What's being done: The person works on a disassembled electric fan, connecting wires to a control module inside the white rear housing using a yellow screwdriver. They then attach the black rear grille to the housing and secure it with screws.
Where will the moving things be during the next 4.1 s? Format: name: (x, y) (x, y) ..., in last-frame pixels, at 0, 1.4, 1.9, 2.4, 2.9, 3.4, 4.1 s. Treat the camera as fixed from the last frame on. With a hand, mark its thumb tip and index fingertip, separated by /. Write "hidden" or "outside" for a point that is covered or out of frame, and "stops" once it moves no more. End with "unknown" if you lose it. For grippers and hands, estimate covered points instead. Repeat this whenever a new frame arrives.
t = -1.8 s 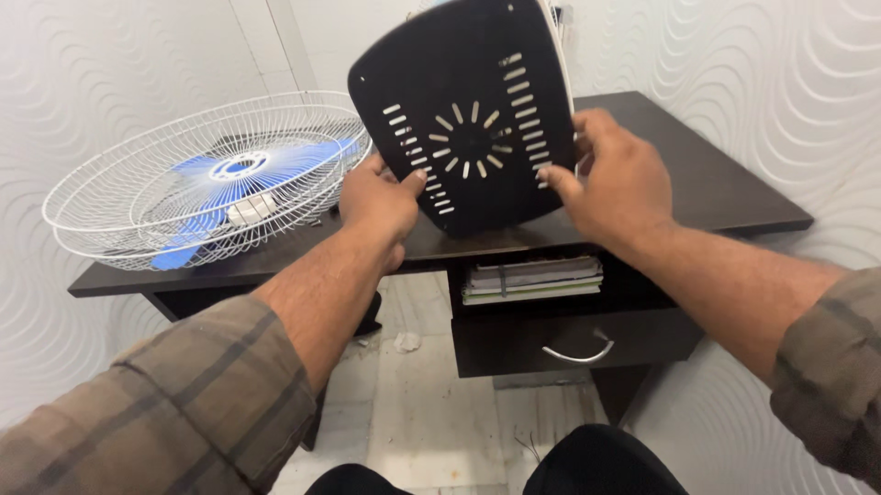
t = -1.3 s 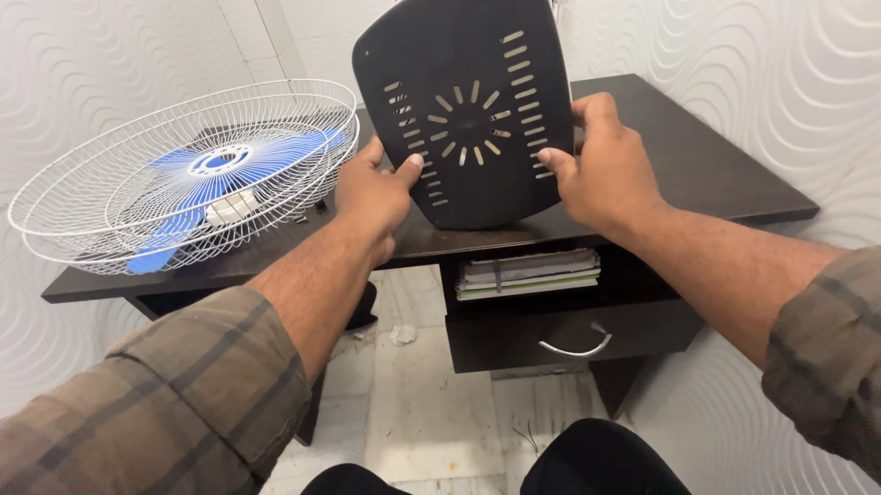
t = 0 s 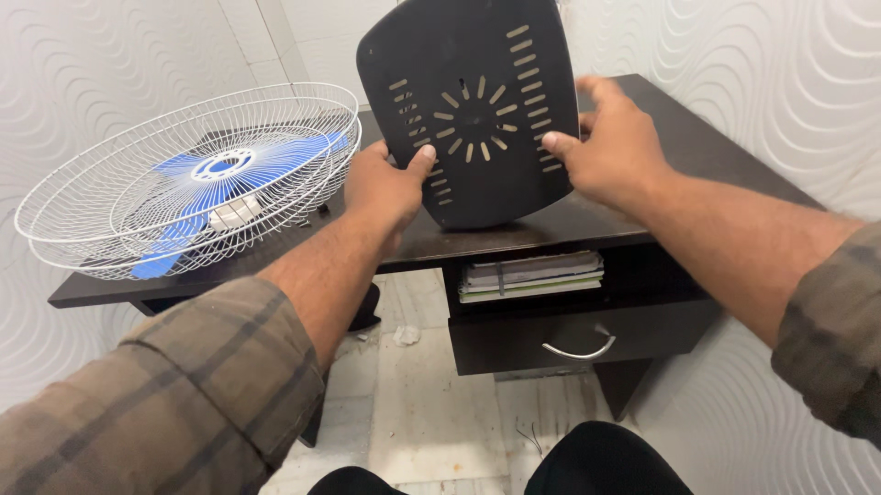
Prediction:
black vented cover on white fan housing: (468, 107) (490, 110) (487, 108) (492, 108) (495, 132) (514, 132) (516, 134)
left hand: (431, 152)/(425, 150) (453, 214)/(450, 189) (448, 218)/(444, 193) (456, 216)/(444, 185) (428, 192)/(408, 155) (447, 208)/(421, 181) (422, 105)/(429, 95)
right hand: (548, 138)/(576, 84) (558, 197)/(549, 191) (563, 21)/(561, 49) (548, 174)/(547, 161) (567, 108)/(593, 57) (574, 185)/(574, 159) (582, 115)/(584, 94)

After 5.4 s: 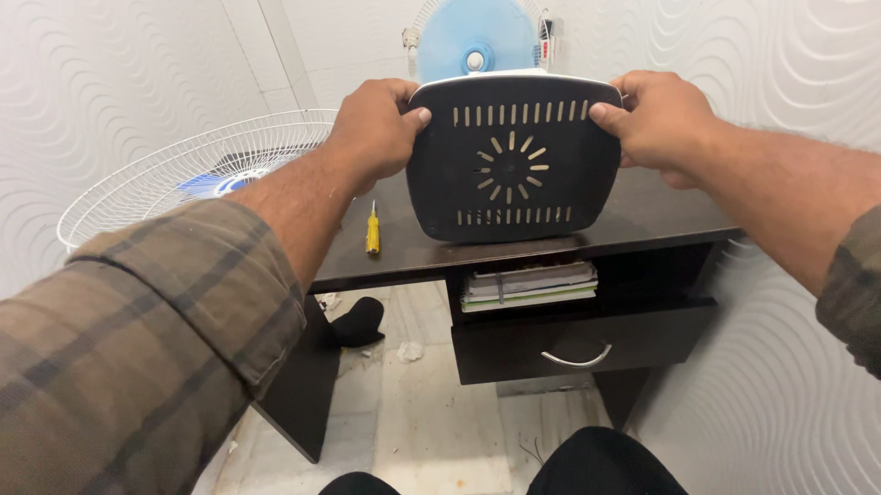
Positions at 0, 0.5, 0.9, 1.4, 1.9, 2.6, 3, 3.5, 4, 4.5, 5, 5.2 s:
black vented cover on white fan housing: (513, 158) (514, 159) (514, 156) (510, 154) (510, 152) (508, 152) (523, 152) (532, 149) (538, 138) (437, 170) stops
left hand: (426, 114)/(430, 107) (419, 98)/(427, 115) (432, 94)/(423, 112) (430, 148)/(415, 135) (446, 77)/(441, 89) (450, 164)/(439, 144) (457, 195)/(431, 171) (464, 189)/(447, 164) (456, 207)/(413, 163) (417, 242)/(397, 199) (328, 258)/(322, 250) (295, 270)/(284, 227)
right hand: (594, 111)/(594, 106) (596, 87)/(591, 99) (592, 79)/(591, 101) (587, 132)/(591, 123) (561, 89)/(572, 88) (569, 179)/(569, 151) (587, 189)/(601, 168) (586, 184)/(595, 159) (598, 157)/(682, 126) (531, 169)/(564, 101) (423, 227)/(434, 205) (400, 252)/(409, 233)

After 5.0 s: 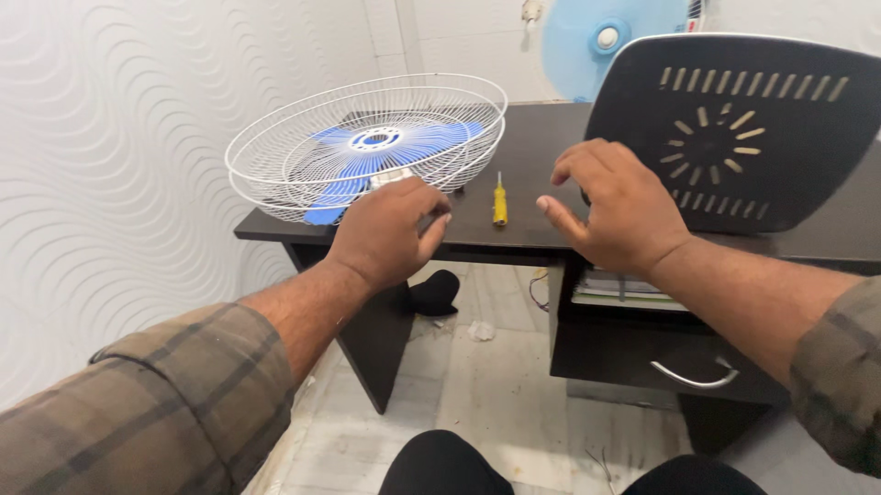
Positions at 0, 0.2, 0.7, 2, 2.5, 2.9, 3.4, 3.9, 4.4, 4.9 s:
white wire fan guard with blue blades: (369, 147) (369, 147) (344, 138) (335, 129) (335, 129) (334, 126) (346, 127) (351, 136) (336, 128) (334, 125)
left hand: (444, 222)/(440, 213) (409, 229)/(410, 184) (357, 207)/(345, 174) (327, 184)/(323, 173) (330, 185)/(322, 173) (330, 184)/(325, 178) (346, 196)/(346, 186) (356, 199)/(353, 191) (335, 184)/(332, 180) (337, 185)/(328, 178)
right hand: (546, 205)/(562, 183) (514, 227)/(527, 209) (474, 244)/(466, 197) (419, 230)/(440, 182) (414, 215)/(429, 176) (434, 210)/(432, 190) (461, 212)/(444, 211) (483, 224)/(473, 222) (465, 208)/(454, 186) (460, 204)/(453, 193)

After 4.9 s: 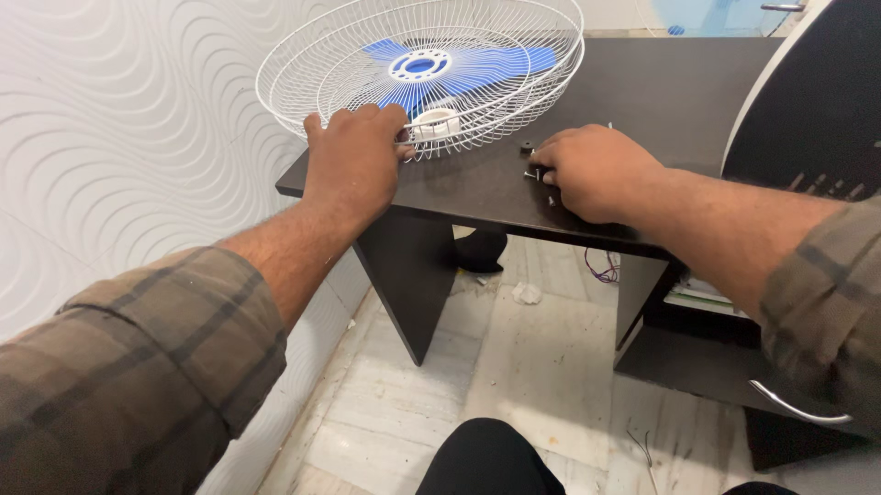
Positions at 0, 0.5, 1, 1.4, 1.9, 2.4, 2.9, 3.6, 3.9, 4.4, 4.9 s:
white wire fan guard with blue blades: (421, 73) (428, 75) (437, 81) (447, 94) stops
small silver screw: (551, 201) (551, 201) (551, 201) (551, 201) (551, 201) hidden hidden hidden (743, 228) (737, 215) (720, 219)
small cluster of metal screws: (531, 175) (547, 183) (555, 191) (563, 199) stops
left hand: (410, 146)/(399, 135) (418, 156)/(405, 123) (425, 158)/(421, 142) (534, 233)/(539, 188) (541, 206)/(512, 186) (547, 209)/(527, 184) (539, 205)/(526, 185) (523, 198)/(510, 174) (521, 194)/(506, 167) (736, 215)/(720, 222) (713, 204)/(710, 210)
right hand: (548, 179)/(538, 164) (561, 187)/(538, 170) (550, 198)/(542, 182) (559, 202)/(559, 161) (562, 227)/(568, 204) (583, 236)/(560, 202) (576, 249)/(554, 222) (687, 260)/(675, 248) (741, 238)/(734, 230) (739, 222)/(736, 208) (725, 231)/(743, 209)

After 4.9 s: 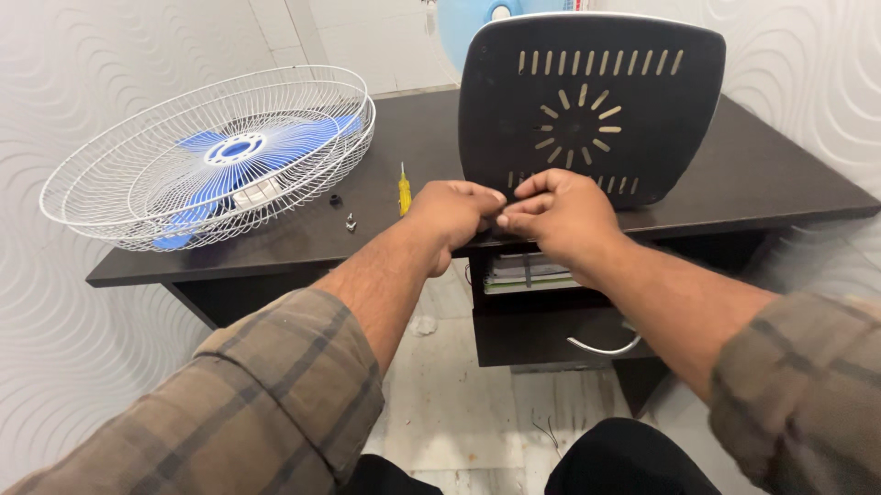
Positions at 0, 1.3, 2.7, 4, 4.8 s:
black vented cover on white fan housing: (585, 111) (564, 107) stops
small silver screw: (501, 208) hidden (470, 182) (469, 182) hidden
left hand: (498, 198)/(500, 202) (464, 183)/(464, 188) (466, 188)/(444, 178) (466, 183)/(438, 169) (463, 184)/(436, 172)
right hand: (505, 216)/(515, 197) (627, 167)/(622, 159) (621, 187)/(630, 166) (619, 184)/(625, 162) (625, 181)/(630, 170)

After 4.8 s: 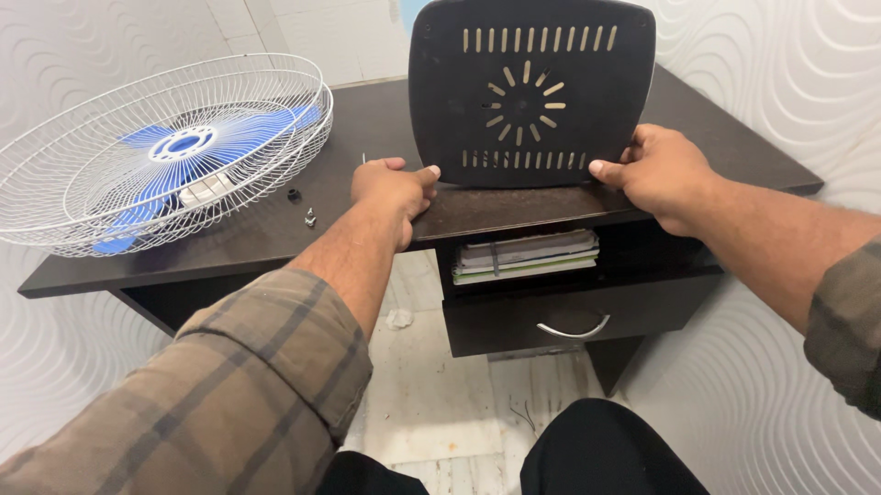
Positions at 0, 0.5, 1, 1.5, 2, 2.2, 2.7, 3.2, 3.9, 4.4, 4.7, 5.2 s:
yellow screwdriver: (363, 158) (363, 158) hidden hidden hidden hidden hidden hidden hidden (364, 183) (371, 186) (412, 196)
left hand: (434, 175)/(406, 164) (430, 168)/(401, 162) (421, 167)/(406, 130) (433, 171)/(414, 140) (430, 169)/(408, 149) (431, 169)/(410, 156) (435, 160)/(429, 167) (427, 168)/(399, 149) (388, 135)/(358, 123) (380, 205)/(347, 202) (371, 204)/(345, 208) (403, 215)/(413, 230)
right hand: (593, 167)/(598, 156) (592, 161)/(593, 155) (589, 162)/(590, 150) (724, 64)/(710, 95) (645, 74)/(598, 141) (508, 154)/(522, 178) (552, 213)/(541, 200) (546, 210)/(535, 198) (550, 203)/(537, 196) (547, 209)/(533, 201) (551, 207)/(534, 198) (478, 188)/(485, 201)

